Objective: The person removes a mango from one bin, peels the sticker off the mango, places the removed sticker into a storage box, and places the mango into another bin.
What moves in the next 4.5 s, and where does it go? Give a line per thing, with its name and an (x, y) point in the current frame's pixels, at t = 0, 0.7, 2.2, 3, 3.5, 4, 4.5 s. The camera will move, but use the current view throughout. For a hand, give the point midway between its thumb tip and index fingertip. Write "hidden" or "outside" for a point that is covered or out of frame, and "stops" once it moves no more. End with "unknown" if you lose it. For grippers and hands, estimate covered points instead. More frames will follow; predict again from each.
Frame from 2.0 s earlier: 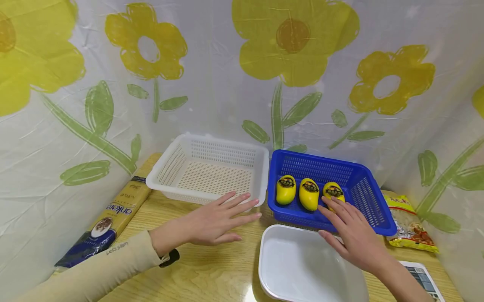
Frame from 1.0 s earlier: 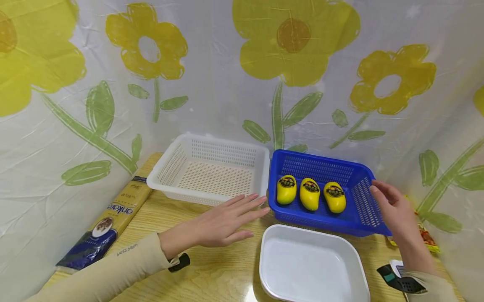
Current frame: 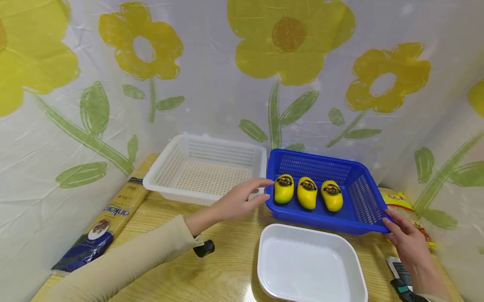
yellow mango: (284, 190) (284, 190) (285, 191) (289, 191) (290, 192) (290, 192) (294, 187)
black and gold sticker: (284, 180) (284, 180) (285, 182) (294, 185) (290, 184) (294, 183) (299, 181)
left hand: (265, 189) (286, 167) (292, 175) (288, 184) (293, 178) (290, 185) (295, 184)

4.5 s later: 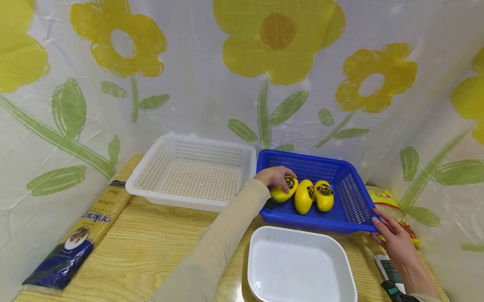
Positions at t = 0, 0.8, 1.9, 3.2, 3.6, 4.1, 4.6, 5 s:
yellow mango: (284, 188) (295, 178) (288, 171) (212, 249) (216, 251) stops
black and gold sticker: (289, 182) (298, 171) (288, 163) (216, 240) (219, 243) stops
left hand: (285, 185) (298, 174) (289, 166) (219, 242) (221, 243) (219, 239) stops
right hand: (364, 211) (364, 211) (364, 211) (364, 212) (364, 212) (377, 201) (301, 201) (257, 224)

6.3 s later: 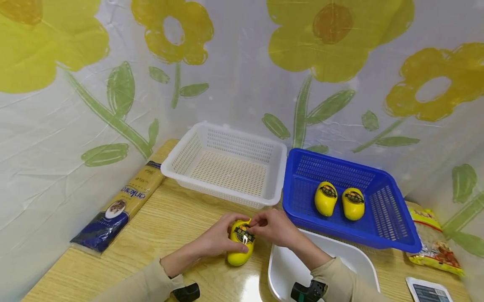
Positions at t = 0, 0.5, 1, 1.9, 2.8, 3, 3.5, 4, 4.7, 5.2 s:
black and gold sticker: (244, 235) (245, 235) (247, 234) (249, 234) (258, 222) (273, 219) (296, 226) (310, 230) (313, 240) (307, 260)
right hand: (243, 228) (246, 227) (248, 227) (249, 226) (259, 217) (274, 213) (296, 222) (310, 226) (310, 237) (304, 255)

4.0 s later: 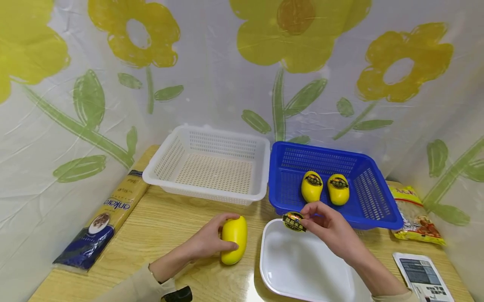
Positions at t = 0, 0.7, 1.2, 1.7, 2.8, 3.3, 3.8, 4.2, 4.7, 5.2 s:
black and gold sticker: (295, 221) (299, 230) (295, 250) (286, 255) (287, 257) (289, 259) stops
right hand: (295, 217) (296, 228) (292, 246) (282, 250) (282, 252) (282, 251) (284, 253) (285, 255) stops

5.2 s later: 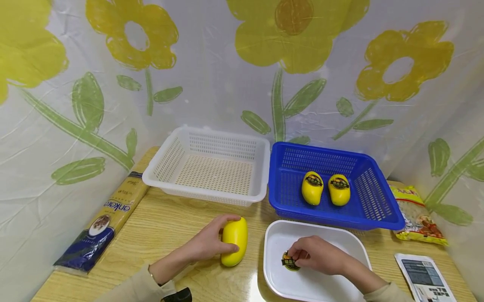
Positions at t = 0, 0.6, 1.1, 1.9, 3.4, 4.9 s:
yellow mango: (234, 242) (233, 241) (231, 242) (232, 241) (226, 241) (262, 169)
left hand: (235, 231) (232, 230) (227, 224) (138, 160) (149, 172) (149, 172)
right hand: (287, 258) (285, 250) (282, 243) (236, 223) (216, 244) (256, 162)

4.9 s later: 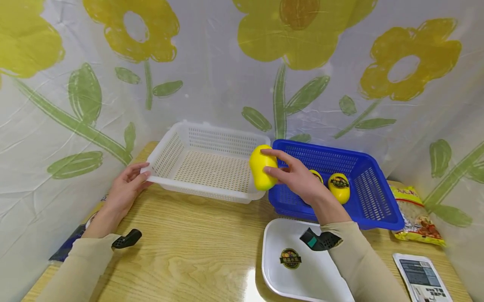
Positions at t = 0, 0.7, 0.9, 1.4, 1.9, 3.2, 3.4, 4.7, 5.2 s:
yellow mango: (263, 168) (241, 156) (234, 162) (230, 175) (230, 177) (235, 176) stops
left hand: (147, 168) (147, 167) (147, 167) (147, 167) (147, 167) (147, 167) (148, 168) (148, 168) (140, 155)
right hand: (257, 160) (231, 147) (225, 154) (222, 167) (222, 172) (252, 148) (266, 153) (374, 223) (395, 221)

